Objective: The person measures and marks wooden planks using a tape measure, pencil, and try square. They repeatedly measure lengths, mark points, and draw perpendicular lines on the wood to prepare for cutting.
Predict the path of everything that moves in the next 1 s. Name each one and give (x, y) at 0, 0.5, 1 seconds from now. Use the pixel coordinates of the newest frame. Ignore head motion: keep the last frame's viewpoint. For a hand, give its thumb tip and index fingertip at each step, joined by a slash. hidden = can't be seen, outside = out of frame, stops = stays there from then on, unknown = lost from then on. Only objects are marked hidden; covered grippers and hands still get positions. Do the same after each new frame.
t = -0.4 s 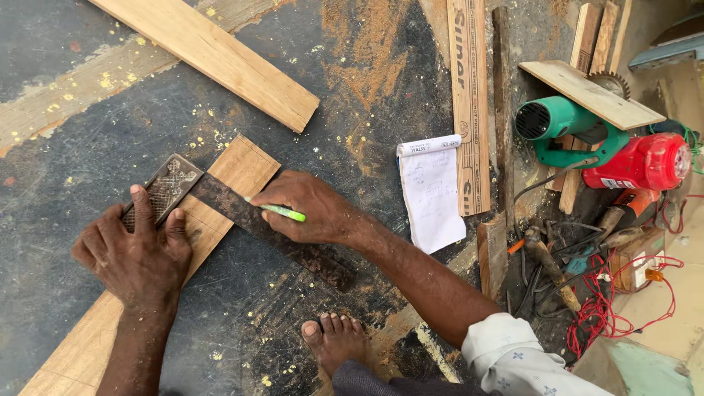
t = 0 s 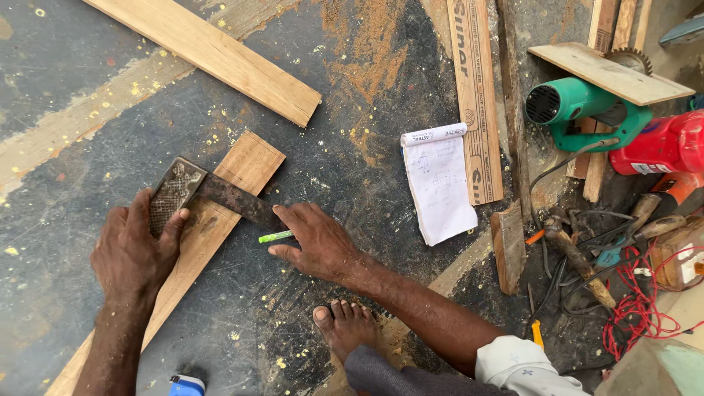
marked wooden plank: (165, 288) (183, 238) (168, 222)
metal try square: (204, 189) (272, 277) (278, 273)
green pencil: (276, 235) (337, 289) (291, 115)
left hand: (184, 218)/(146, 194) (120, 386)/(44, 383) (80, 347)/(2, 320)
right hand: (275, 248)/(279, 208) (333, 310)/(325, 266) (290, 150)/(284, 106)

